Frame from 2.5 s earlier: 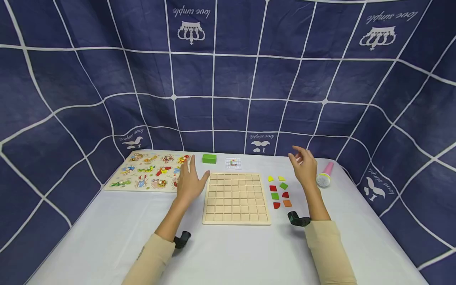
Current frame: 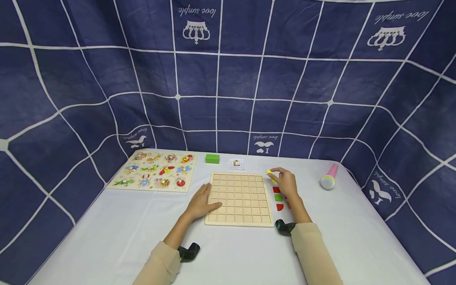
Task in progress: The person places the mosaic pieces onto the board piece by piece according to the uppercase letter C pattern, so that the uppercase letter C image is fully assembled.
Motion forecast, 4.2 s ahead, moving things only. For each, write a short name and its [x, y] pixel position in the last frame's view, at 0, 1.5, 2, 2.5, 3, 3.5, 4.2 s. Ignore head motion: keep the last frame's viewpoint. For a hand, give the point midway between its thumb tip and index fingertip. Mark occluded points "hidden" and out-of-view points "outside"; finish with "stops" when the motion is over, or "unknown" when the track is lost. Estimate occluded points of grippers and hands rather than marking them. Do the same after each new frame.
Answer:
yellow quarter-circle tile: [270, 173] [244, 182] stops
red square tile: [276, 190] [276, 190] [276, 190] [276, 190] [276, 189] [270, 184] [242, 179]
right hand: [268, 174] [243, 183] [243, 185] [265, 182] [277, 191] [270, 186] [242, 181]

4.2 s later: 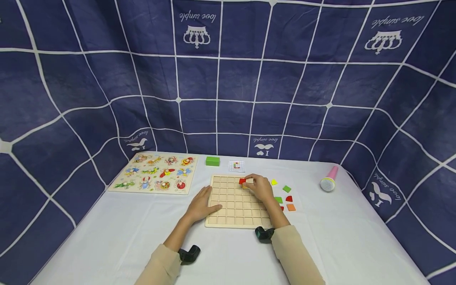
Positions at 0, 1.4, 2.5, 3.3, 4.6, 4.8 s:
yellow quarter-circle tile: [274, 183] [274, 182] [273, 183] [240, 180] [231, 185] [231, 185]
right hand: [242, 183] [264, 181] [273, 184] [239, 181] [234, 184] [242, 183]

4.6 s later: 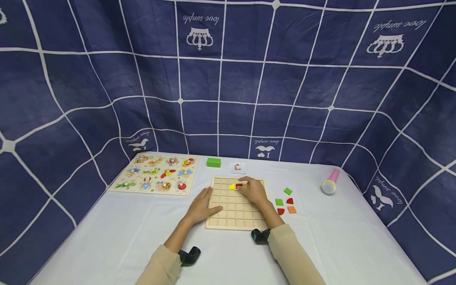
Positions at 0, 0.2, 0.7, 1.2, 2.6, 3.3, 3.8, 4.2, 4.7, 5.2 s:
green square tile: [288, 192] [288, 192] [288, 191] [288, 191] [243, 188] [232, 192] stops
right hand: [235, 186] [243, 185] [278, 186] [291, 193] [242, 189] [231, 193] [234, 192] [256, 191] [278, 202] [280, 201]

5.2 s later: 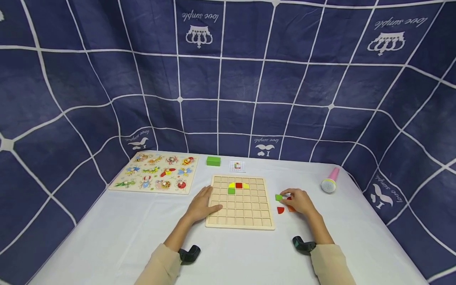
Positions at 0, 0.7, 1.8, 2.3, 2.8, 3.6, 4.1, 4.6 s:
green square tile: [279, 198] [241, 195] [231, 198] stops
red quarter-circle tile: [281, 210] [281, 210] [281, 210] [281, 210] [281, 210] [279, 208] [277, 206] [248, 201]
right hand: [280, 200] [241, 198] [238, 198] [269, 206] [280, 213] [279, 211] [277, 210] [247, 205]

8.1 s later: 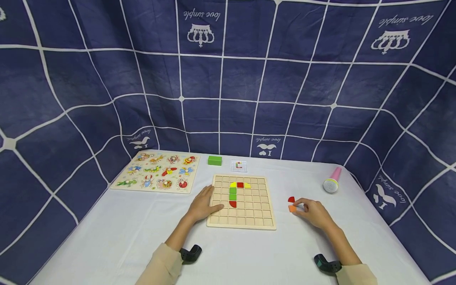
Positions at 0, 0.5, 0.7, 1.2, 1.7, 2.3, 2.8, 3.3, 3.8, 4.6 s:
orange square tile: [292, 208] [273, 208] [264, 206] [245, 203] [241, 204] stops
red quarter-circle tile: [291, 199] [291, 199] [291, 199] [291, 199] [291, 199] [291, 199] [291, 199] [291, 199] [283, 199] [282, 199]
right hand: [293, 211] [273, 211] [262, 210] [244, 206] [239, 207] [247, 206] [278, 200] [291, 202] [284, 202] [281, 200]

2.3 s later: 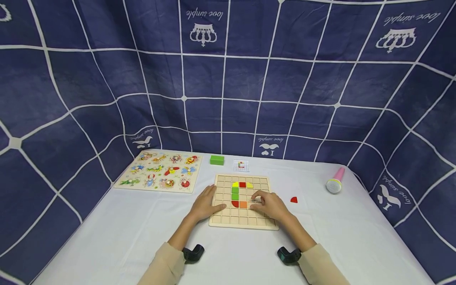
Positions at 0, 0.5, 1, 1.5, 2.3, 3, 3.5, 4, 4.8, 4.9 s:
red quarter-circle tile: [294, 199] [294, 200] [294, 200] [285, 200] stops
right hand: [249, 206] [280, 201] [294, 202] [286, 202] stops

